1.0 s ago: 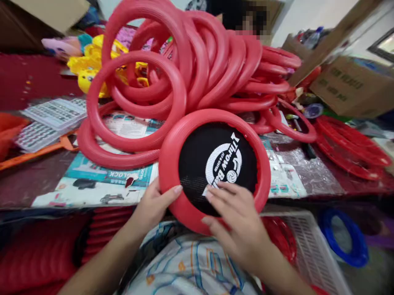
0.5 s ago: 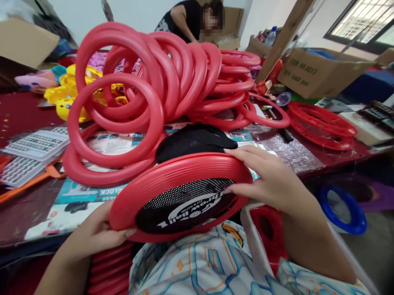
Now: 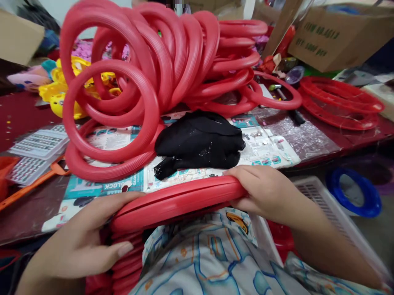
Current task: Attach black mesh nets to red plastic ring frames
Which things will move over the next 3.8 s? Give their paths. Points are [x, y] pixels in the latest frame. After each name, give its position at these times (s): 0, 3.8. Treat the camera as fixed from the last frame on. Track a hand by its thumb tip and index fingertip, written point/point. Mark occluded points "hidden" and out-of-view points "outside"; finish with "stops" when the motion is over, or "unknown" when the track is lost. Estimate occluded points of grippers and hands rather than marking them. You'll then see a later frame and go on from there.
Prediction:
red ring paddle with black printed mesh: [180, 203] [189, 228]
left hand: [130, 226]/[141, 194] [158, 275]/[163, 217]
right hand: [230, 191]/[226, 177] [226, 217]/[212, 197]

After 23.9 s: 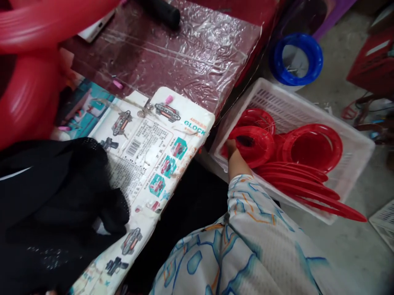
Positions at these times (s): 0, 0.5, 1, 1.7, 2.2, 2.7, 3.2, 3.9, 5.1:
red plastic ring frame with thin wire: hidden [265, 147] [272, 128] outside outside outside outside hidden hidden

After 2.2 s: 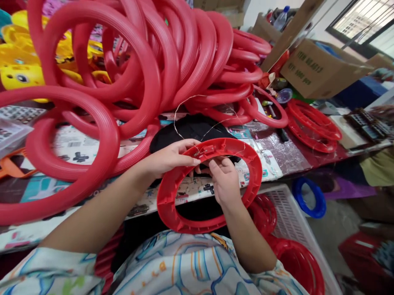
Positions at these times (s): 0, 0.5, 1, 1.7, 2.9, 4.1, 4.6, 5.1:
red plastic ring frame with thin wire: [209, 185] [206, 184] [203, 185] [224, 140] [96, 220] [48, 187] [68, 171] [90, 162]
right hand: [209, 156]/[209, 152] [213, 159]/[209, 158] [217, 159]/[211, 166] [294, 162]/[291, 165] [213, 234]/[201, 211] [324, 120]/[318, 118] [233, 155]/[235, 145] [203, 172]/[203, 172]

